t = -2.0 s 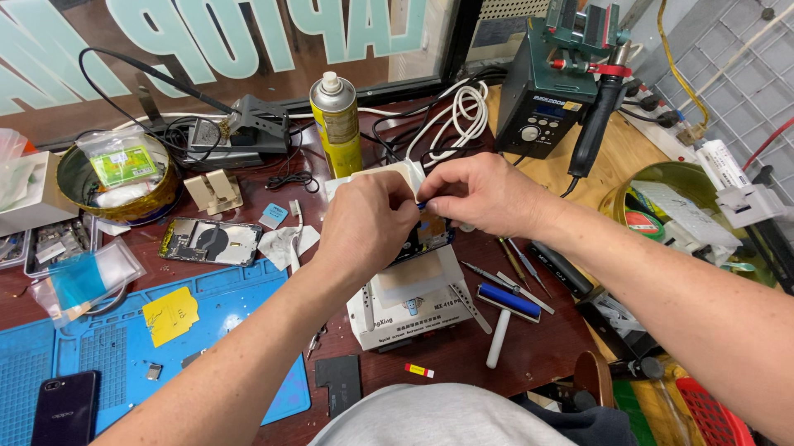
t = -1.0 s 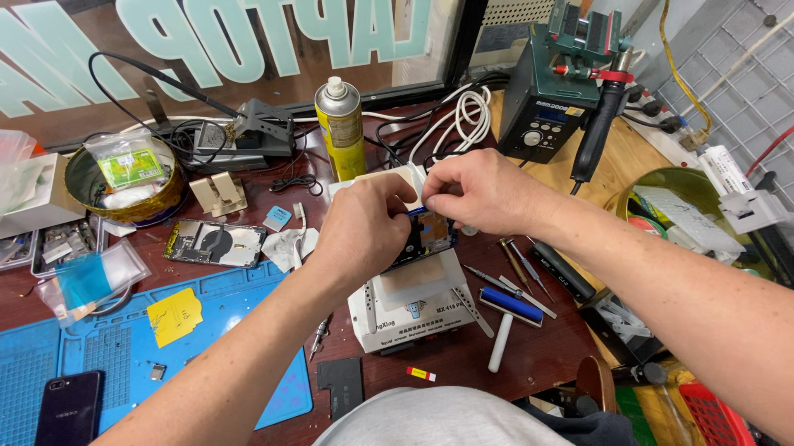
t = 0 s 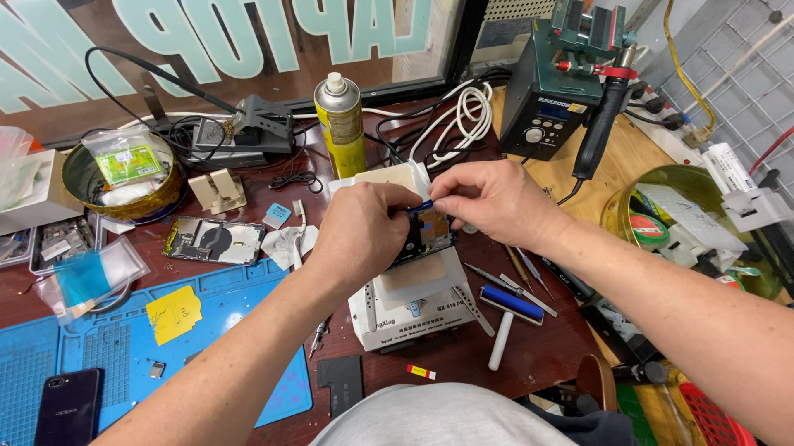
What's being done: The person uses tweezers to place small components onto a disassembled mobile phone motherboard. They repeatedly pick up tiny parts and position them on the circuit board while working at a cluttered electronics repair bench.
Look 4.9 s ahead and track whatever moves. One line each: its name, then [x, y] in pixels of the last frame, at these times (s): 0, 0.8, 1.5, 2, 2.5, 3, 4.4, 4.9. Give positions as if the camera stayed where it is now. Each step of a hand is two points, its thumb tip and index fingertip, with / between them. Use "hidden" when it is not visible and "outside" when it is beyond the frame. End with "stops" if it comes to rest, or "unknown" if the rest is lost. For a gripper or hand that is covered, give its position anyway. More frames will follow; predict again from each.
left hand: [397, 216]/[415, 202] [418, 204]/[417, 202] [420, 206]/[417, 204] [409, 213]/[417, 203] [408, 214]/[413, 204] [406, 213]/[410, 194] [397, 202]/[402, 191] [397, 202]/[402, 192]
right hand: [440, 203]/[433, 200] [443, 205]/[435, 194] [445, 207]/[433, 200] [443, 206]/[431, 194] [444, 204]/[433, 197] [444, 204]/[433, 196] [431, 191]/[423, 183] [439, 177]/[430, 173]

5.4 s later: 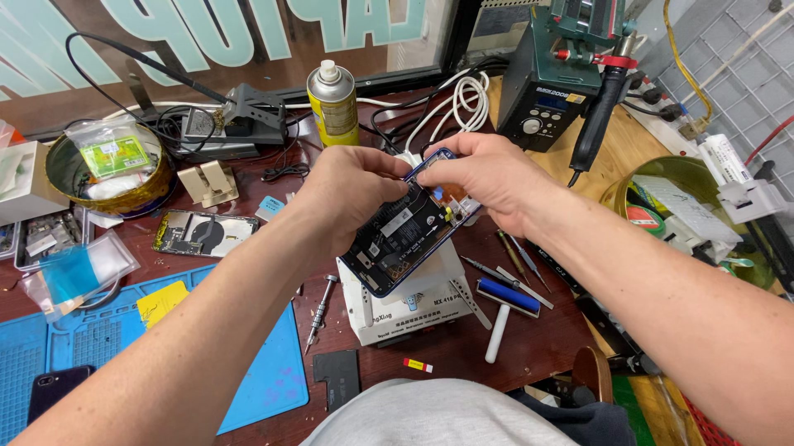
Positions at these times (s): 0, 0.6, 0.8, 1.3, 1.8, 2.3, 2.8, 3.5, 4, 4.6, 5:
left hand: [408, 188]/[413, 176] [415, 186]/[415, 169] [416, 193]/[417, 163] [418, 192]/[421, 157] [420, 190]/[423, 167] [420, 189]/[426, 167] [423, 191]/[433, 160] [417, 192]/[419, 175] [413, 200]/[429, 164] [402, 191]/[404, 167] [393, 185]/[401, 172]
right hand: [423, 176]/[425, 161] [423, 173]/[431, 174] [425, 171]/[435, 175] [428, 170]/[436, 173] [433, 167]/[435, 172] [440, 157]/[437, 168] [442, 155]/[434, 161] [456, 139]/[439, 160] [445, 146]/[430, 166] [441, 139]/[424, 161] [435, 138]/[418, 161]

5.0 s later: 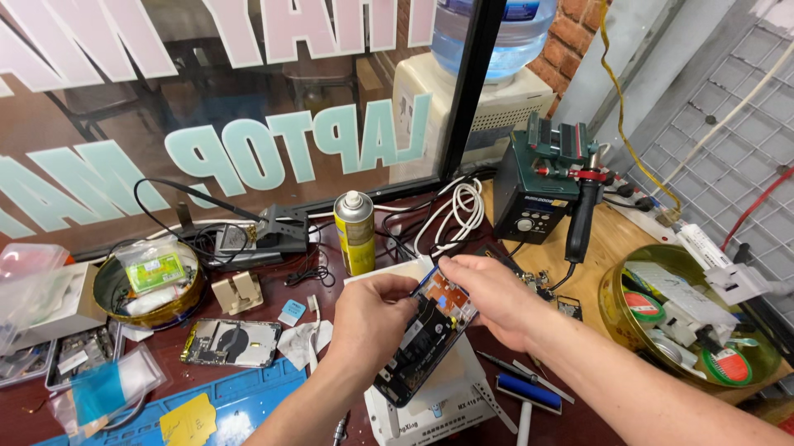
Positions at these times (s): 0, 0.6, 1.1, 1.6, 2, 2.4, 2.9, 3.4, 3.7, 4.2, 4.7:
opened blue phone chassis with exposed internals: [422, 336] [427, 362] [425, 379] [418, 361] [411, 359] [406, 365] [397, 379] stops
left hand: [412, 303]/[417, 290] [414, 329]/[411, 324] [413, 346]/[423, 328] [412, 330]/[414, 323] [405, 332]/[406, 324] [398, 341]/[395, 322] [389, 352]/[395, 340] [431, 410]/[397, 346] [430, 410]/[397, 344] [421, 421]/[375, 345] [426, 418]/[390, 345]
right hand: [444, 260]/[431, 279] [444, 293]/[432, 311] [443, 310]/[431, 325] [440, 294]/[428, 309] [435, 293]/[421, 307] [432, 301]/[419, 313] [426, 323]/[423, 329] [430, 323]/[427, 328] [430, 324]/[427, 328] [424, 334]/[412, 324] [415, 341]/[404, 337]

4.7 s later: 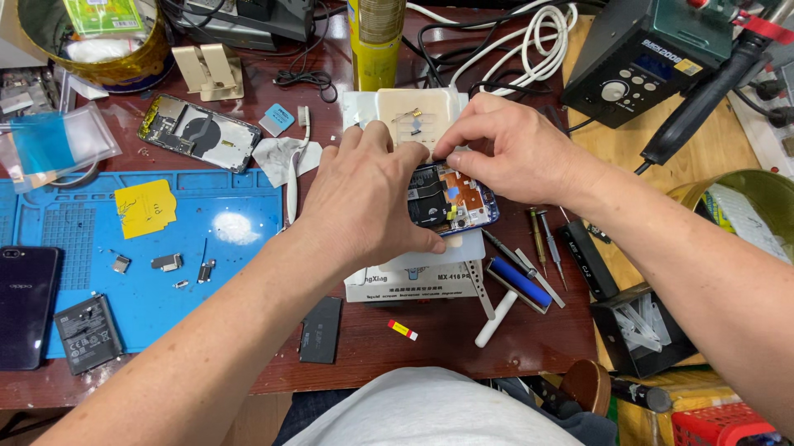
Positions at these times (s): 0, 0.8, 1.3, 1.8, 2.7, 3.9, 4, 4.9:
left hand: [439, 255]/[421, 158] [425, 261]/[392, 166] [429, 258]/[395, 165] [440, 256]/[386, 152] [376, 158]/[354, 137] [398, 161]/[403, 121] [403, 162]/[405, 120] [428, 89]/[434, 81]
right hand: [455, 164]/[441, 155] [458, 163]/[451, 156] [462, 162]/[455, 154] [464, 162]/[448, 143] [437, 130]/[436, 117] [437, 163]/[441, 158] [438, 164]/[440, 158] [452, 102]/[456, 94]

